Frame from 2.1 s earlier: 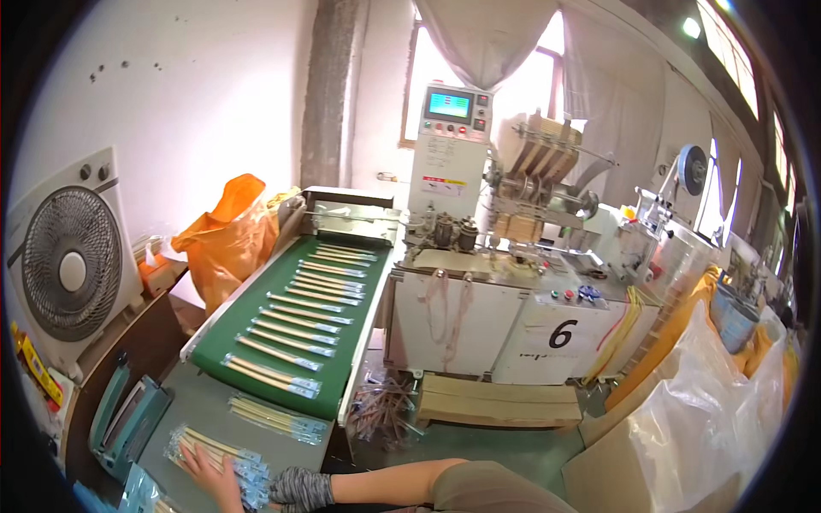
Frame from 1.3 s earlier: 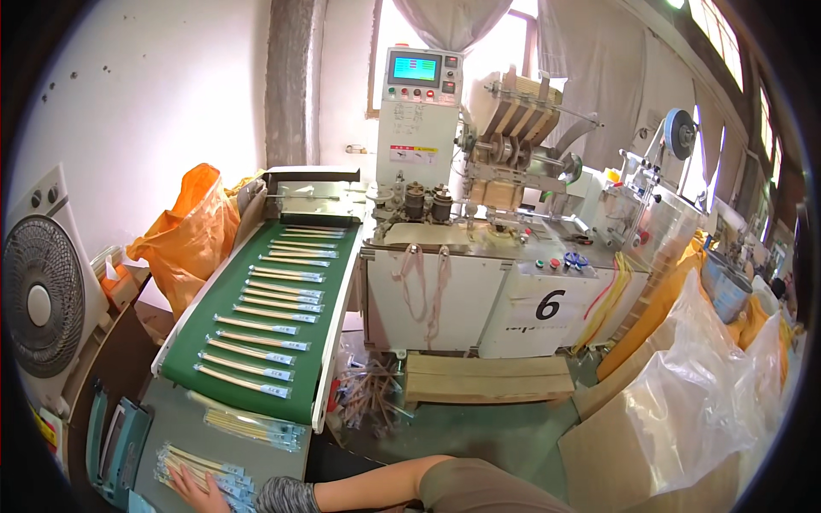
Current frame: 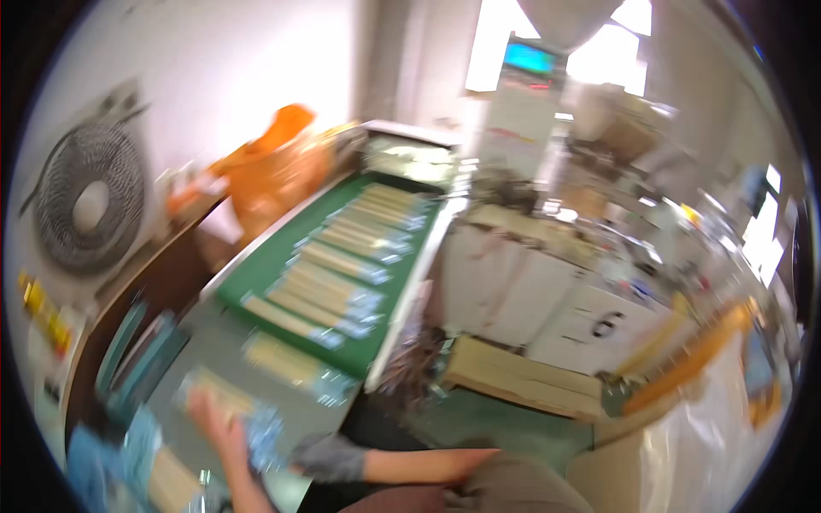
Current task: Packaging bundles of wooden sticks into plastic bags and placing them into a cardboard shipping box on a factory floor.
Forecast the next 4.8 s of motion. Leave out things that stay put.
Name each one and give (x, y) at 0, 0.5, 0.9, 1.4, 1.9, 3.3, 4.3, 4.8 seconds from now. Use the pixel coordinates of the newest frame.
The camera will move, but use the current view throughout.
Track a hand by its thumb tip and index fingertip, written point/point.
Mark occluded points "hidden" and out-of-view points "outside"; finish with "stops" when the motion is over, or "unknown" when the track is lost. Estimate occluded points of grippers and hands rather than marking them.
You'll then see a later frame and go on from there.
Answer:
bundle of wrapped chopsticks: (231, 410) (231, 410) (231, 410) (231, 410) (231, 410) (244, 441) (303, 486) outside
left hand: (228, 418)/(205, 389) (250, 409)/(217, 391) (247, 415)/(217, 400) (240, 424)/(212, 405) (238, 421)/(213, 402) (210, 407)/(195, 418) (290, 473)/(314, 453) outside
right hand: (302, 469)/(307, 464) (316, 395)/(313, 359) (319, 339)/(303, 330) (433, 215)/(436, 213) (352, 278)/(356, 251) (212, 413)/(213, 411) (252, 449)/(221, 420) (242, 494)/(246, 505)

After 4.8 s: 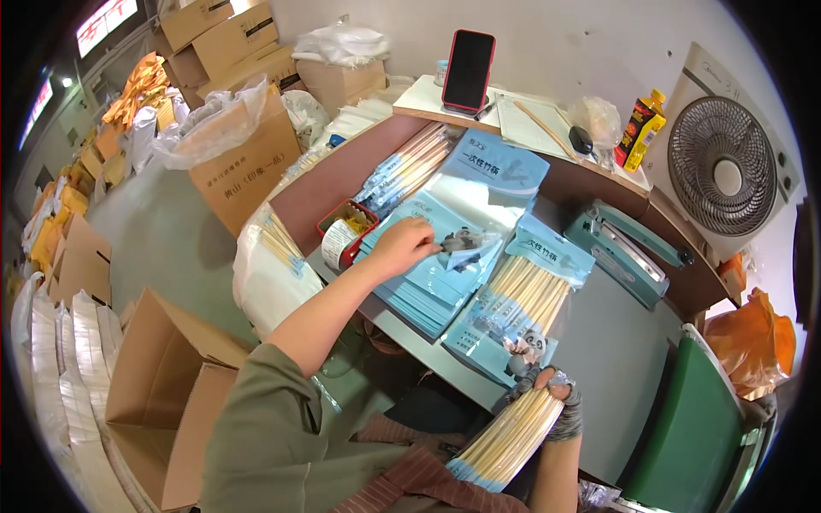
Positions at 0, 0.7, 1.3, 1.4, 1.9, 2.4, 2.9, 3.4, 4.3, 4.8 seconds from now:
bundle of wrapped chopsticks: (513, 433) (539, 471) (519, 424) (512, 420) (509, 431) (514, 411) (628, 388) (623, 371) (541, 285) (541, 285)
blue panda plastic bag: (464, 209) (551, 254) (575, 332) (583, 331) (572, 362) (548, 388) (631, 363) (631, 347) (538, 290) (538, 290)
left hand: (438, 250)/(426, 242) (542, 301)/(541, 296) (562, 370)/(564, 371) (573, 382)/(577, 379) (508, 410)/(512, 392) (451, 431)/(459, 426) (692, 252)/(698, 242) (628, 303)/(650, 281) (434, 286)/(439, 275) (629, 405)/(631, 384)
right hand: (559, 387)/(540, 383) (595, 442)/(580, 431) (564, 384)/(556, 372) (564, 378)/(560, 366) (509, 468)/(537, 457) (521, 470)/(499, 456) (703, 344)/(701, 337) (697, 326)/(699, 321) (607, 411)/(618, 396) (668, 437)/(690, 432)

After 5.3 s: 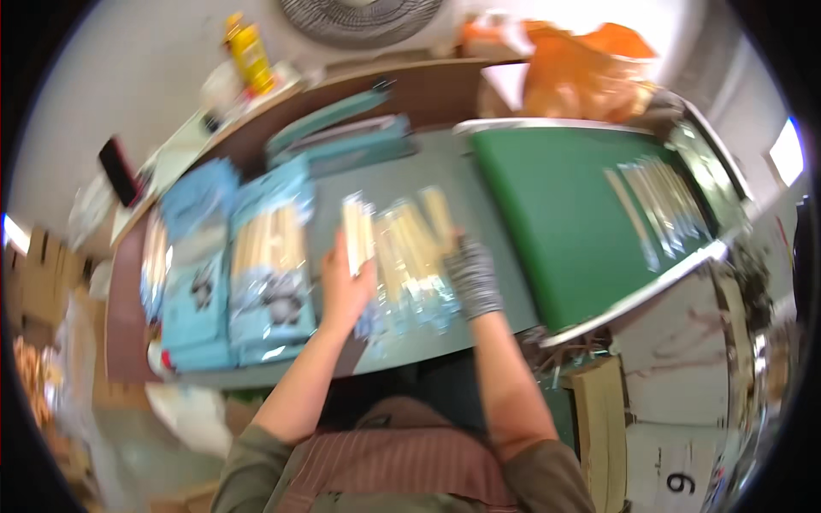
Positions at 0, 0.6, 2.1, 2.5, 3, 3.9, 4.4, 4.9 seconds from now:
single wrapped chopstick pair: hidden hidden (378, 266) (352, 245) (410, 257) (450, 323) (430, 183) (565, 17)
left hand: (371, 262)/(347, 232) (337, 265)/(328, 241) (366, 270)/(357, 244) (355, 210)/(375, 214) (412, 267)/(437, 283) (460, 291)/(475, 297) (462, 186)/(457, 223) outside
right hand: (444, 253)/(450, 237) (477, 251)/(475, 241) (399, 296)/(410, 290) (383, 320)/(387, 321) (424, 314)/(415, 323) (492, 226)/(492, 227) (743, 354)/(751, 351) (707, 383)/(715, 378)

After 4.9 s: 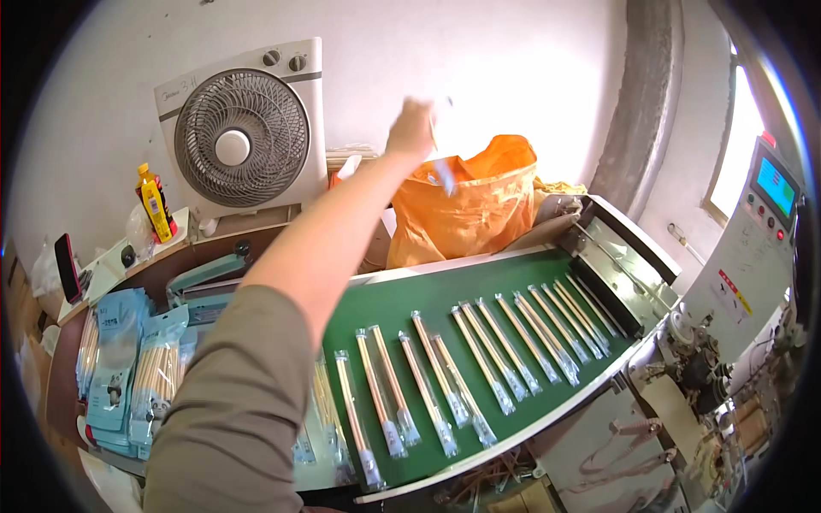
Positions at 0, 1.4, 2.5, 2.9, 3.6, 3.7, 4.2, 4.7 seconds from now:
bundle of wrapped chopsticks: (262, 395) (262, 395) (262, 395) (300, 393) (276, 407) (284, 402) (331, 396) (286, 404)
left hand: (433, 130)/(427, 127) (194, 330)/(192, 318) (154, 375)/(161, 376) (267, 377)/(242, 359) (290, 374)/(279, 349) (295, 378)/(290, 364) (265, 382)/(258, 368) (259, 368)/(241, 345)
right hand: (649, 495)/(662, 486) (535, 354)/(555, 335) (326, 389)/(362, 364) (344, 385)/(374, 370) (433, 386)/(446, 363) (371, 400)/(387, 376) (398, 375)/(429, 365) (304, 379)/(324, 371)

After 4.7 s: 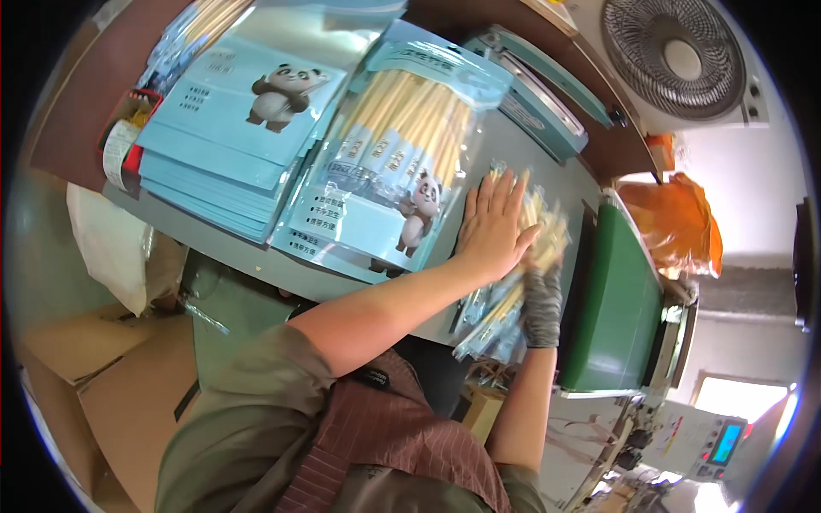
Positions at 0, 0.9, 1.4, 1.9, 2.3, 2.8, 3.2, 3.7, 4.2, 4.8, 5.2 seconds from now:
bundle of wrapped chopsticks: (516, 269) (489, 246) (485, 245) (647, 294) (552, 380) (440, 385) (446, 391) (487, 429) (455, 372) (466, 333) (500, 293)
blue panda plastic bag: (276, 64) (276, 64) (276, 64) (276, 64) (276, 64) (276, 64) (299, 39) (462, 179) (502, 222) (478, 264) (512, 245)
left hand: (535, 229)/(520, 179) (511, 185)/(504, 147) (512, 203)/(473, 175) (584, 346)/(634, 198) (511, 396)/(525, 351) (245, 104)/(227, 105) (234, 85)/(234, 81) (463, 284)/(465, 276) (483, 295)/(485, 284) (426, 352)/(446, 331) (413, 338)/(423, 326)
right hand: (548, 260)/(548, 253) (518, 234)/(545, 222) (518, 222)/(528, 218) (621, 337)/(646, 260) (600, 396)/(624, 289) (499, 315)/(476, 313) (503, 321)/(478, 318) (531, 378)/(513, 364) (496, 299)/(482, 291) (470, 356)/(509, 329) (488, 375)/(491, 368)

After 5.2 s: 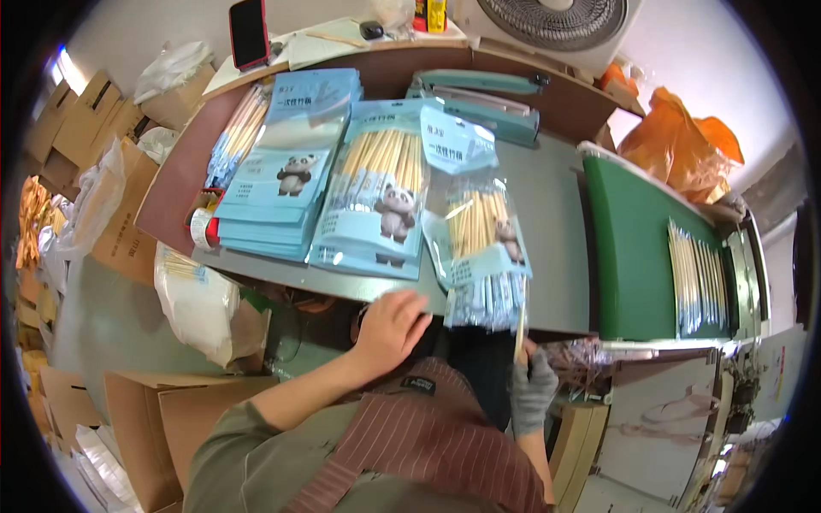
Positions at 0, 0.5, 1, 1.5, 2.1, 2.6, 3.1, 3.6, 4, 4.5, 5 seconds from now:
bundle of wrapped chopsticks: (376, 167) (376, 167) (376, 167) (376, 167) (376, 167) hidden hidden hidden (390, 284) hidden hidden
blue panda plastic bag: (375, 180) (375, 180) (375, 180) (375, 180) (375, 180) (375, 180) (382, 199) (389, 219) (394, 290) (336, 295) (150, 439)
bundle of wrapped chopsticks: (482, 254) (477, 253) (586, 214) (517, 236) (503, 188) (372, 137) (371, 160) (394, 149) (457, 286) (407, 293) (143, 392)
blue panda plastic bag: (472, 212) (472, 220) (573, 205) (531, 207) (517, 154) (367, 143) (371, 169) (403, 167) (461, 296) (411, 303) (154, 399)
left hand: (425, 313)/(423, 294) (433, 301)/(443, 286) (529, 162)/(546, 148) (501, 112)/(498, 130) (476, 45)/(481, 56) (301, 202)/(310, 188) (343, 237)/(354, 213) (365, 209)/(375, 189) (445, 351)/(452, 331) (312, 327)/(347, 288) (120, 425)/(131, 402)
right hand: (522, 347)/(525, 341) (516, 298)/(525, 269) (665, 237)/(659, 217) (631, 172)/(618, 171) (603, 96)/(595, 105) (434, 207)/(419, 188) (451, 226)/(449, 214) (515, 219)/(465, 236) (506, 314)/(459, 312) (451, 317)/(423, 323) (141, 399)/(140, 377)

